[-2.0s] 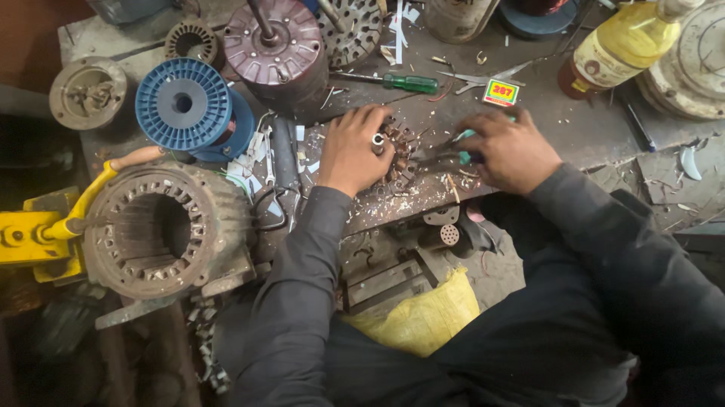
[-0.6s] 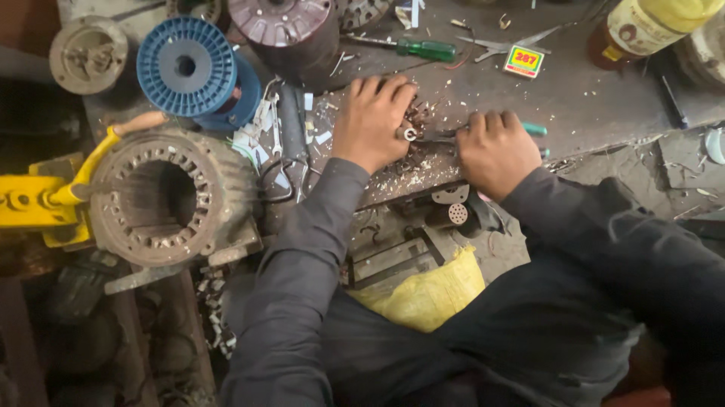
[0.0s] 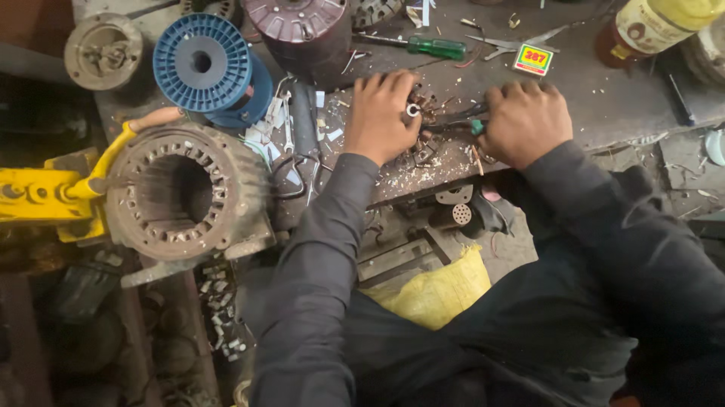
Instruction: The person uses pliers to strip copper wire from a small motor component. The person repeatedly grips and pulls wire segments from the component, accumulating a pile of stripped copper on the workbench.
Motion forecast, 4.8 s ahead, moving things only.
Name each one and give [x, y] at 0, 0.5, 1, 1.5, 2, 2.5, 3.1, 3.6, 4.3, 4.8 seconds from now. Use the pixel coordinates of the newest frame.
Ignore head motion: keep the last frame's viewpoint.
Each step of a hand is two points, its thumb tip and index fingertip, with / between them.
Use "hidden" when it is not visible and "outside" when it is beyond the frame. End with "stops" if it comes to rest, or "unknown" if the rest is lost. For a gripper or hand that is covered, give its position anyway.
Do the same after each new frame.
green-handled pliers: [471, 120] [476, 116] [500, 118] [491, 122] [489, 121] [484, 117] [487, 125] [490, 118] [479, 118] [482, 127]
small copper-wound motor stator with shaft: [406, 128] [407, 125] [412, 123] [418, 120] stops
right hand: [479, 130]/[500, 103] [490, 128]/[492, 100] [508, 122]/[525, 103] [520, 127]/[506, 121] [509, 126]/[501, 117] [498, 120]/[507, 99] [500, 129]/[506, 110] [515, 128]/[510, 121] [506, 136]/[496, 121] [510, 141]/[499, 125]

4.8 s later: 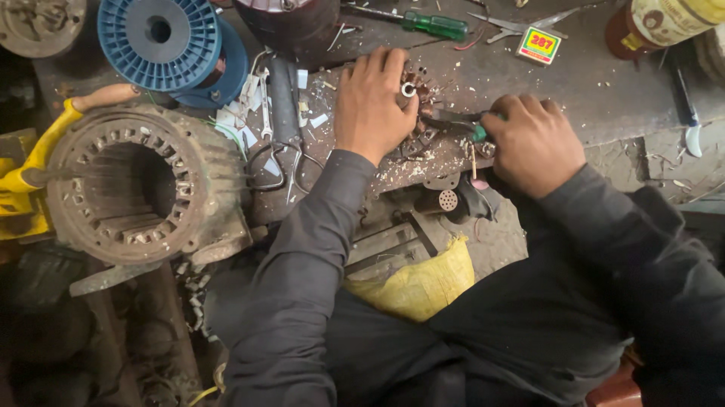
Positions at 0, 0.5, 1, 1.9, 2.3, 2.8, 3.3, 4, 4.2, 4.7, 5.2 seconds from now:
green-handled pliers: [472, 123] [475, 120] [480, 114] [481, 117] [475, 117] [476, 109] [479, 102] [500, 126] [506, 120] [482, 114] [483, 112]
right hand: [501, 140]/[491, 122] [503, 135]/[494, 121] [492, 126]/[501, 90] [509, 138]/[510, 103] [506, 132]/[495, 119] [493, 123]/[501, 84] [495, 110]/[496, 83] [519, 138]/[539, 108] [538, 132]/[523, 118] [508, 129]/[500, 119] [511, 123]/[499, 115]

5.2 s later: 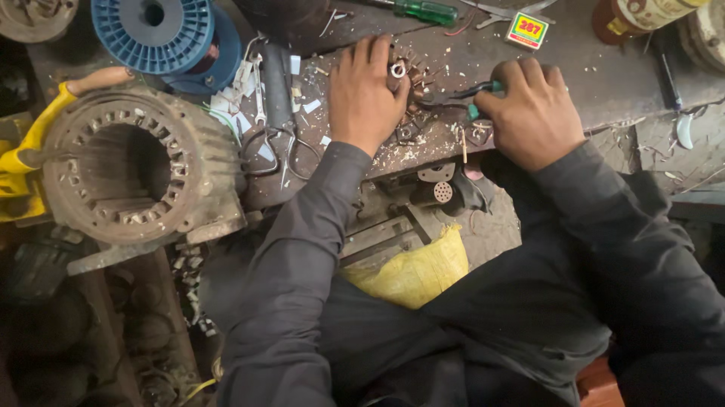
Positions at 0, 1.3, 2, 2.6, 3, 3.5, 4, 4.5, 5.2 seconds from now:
right hand: [495, 110]/[484, 103] [487, 113]/[494, 82] [486, 112]/[490, 90] [480, 126]/[501, 113] [479, 126]/[498, 101] [504, 101]/[502, 99] [500, 101]/[490, 90] [506, 110]/[494, 98] [500, 113]/[490, 99]

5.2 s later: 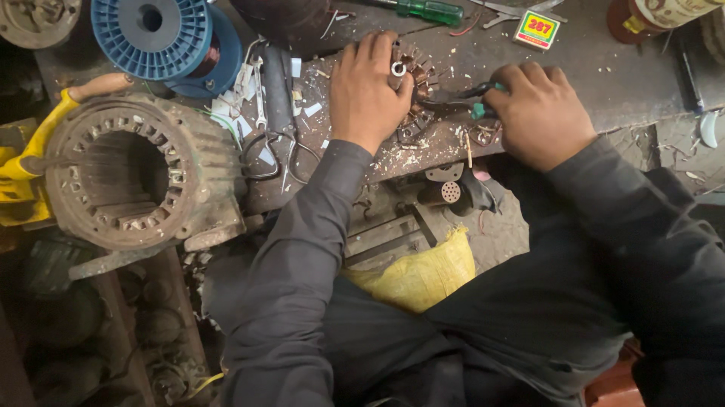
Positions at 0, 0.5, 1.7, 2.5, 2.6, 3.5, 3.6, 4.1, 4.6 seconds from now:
green-handled pliers: [472, 101] [472, 96] [475, 109] [484, 111] [480, 108] [473, 104] [469, 109] [460, 111] [470, 101]
right hand: [503, 113]/[492, 99] [510, 89]/[494, 54] [497, 123]/[502, 94] [513, 124]/[511, 120] [506, 114]/[507, 116] [504, 112]/[496, 105] [498, 118]/[491, 112] [475, 134]/[476, 113] [488, 116]/[500, 83]

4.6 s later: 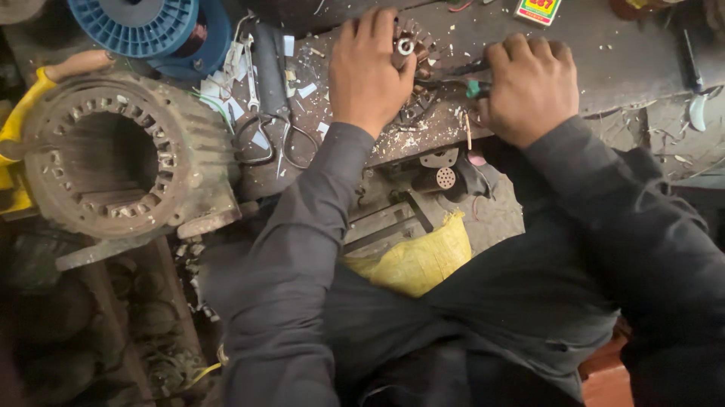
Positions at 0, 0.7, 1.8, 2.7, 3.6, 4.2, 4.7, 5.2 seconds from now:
green-handled pliers: [466, 79] [469, 68] [473, 81] [474, 84] [481, 74] [494, 91] [488, 21] [525, 4]
small copper-wound motor stator with shaft: [401, 72] [403, 75] [407, 70] [410, 76] [411, 72] [396, 81] [417, 67] [422, 50]
left hand: [409, 55]/[388, 15] [414, 50]/[393, 29] [410, 51]/outside [410, 53]/[403, 10] [423, 56]/[403, 26] [396, 48]/[402, 2] [433, 46]/outside [419, 99]/[390, 8]
right hand: [484, 94]/[496, 58] [483, 69]/[499, 60] [494, 103]/[482, 83] [496, 94]/[493, 86] [495, 85]/[505, 63] [518, 99]/[530, 82] [491, 36]/[510, 6] [515, 19]/outside

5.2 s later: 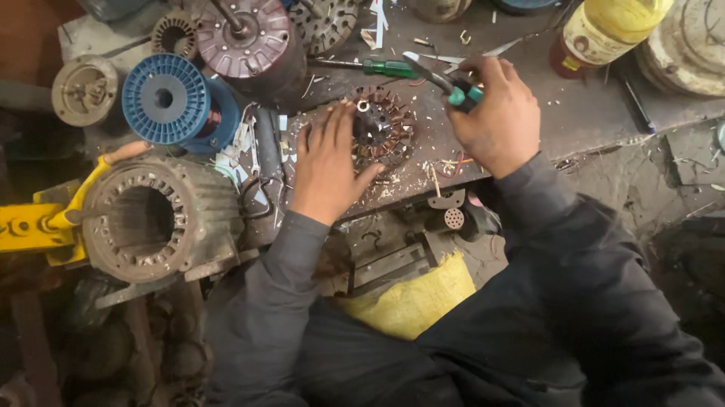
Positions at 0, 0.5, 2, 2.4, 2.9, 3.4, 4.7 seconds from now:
green-handled pliers: [455, 89] [463, 95] [437, 128] [432, 131] [441, 120] [436, 113] [423, 195]
small copper-wound motor stator with shaft: [377, 129] [371, 118] [351, 139] [351, 140] [347, 141] [355, 140] [343, 166]
left hand: [381, 167]/[345, 102] [380, 162]/[350, 104] [336, 109]/[327, 111] [334, 107]/[328, 109] [333, 140]/[308, 123] [344, 139]/[330, 131] [350, 145]/[336, 139]
right hand: [449, 101]/[468, 71] [457, 108]/[474, 79] [459, 142]/[449, 122] [457, 145]/[442, 136] [463, 146]/[445, 120] [456, 142]/[440, 112] [441, 211]/[440, 220]

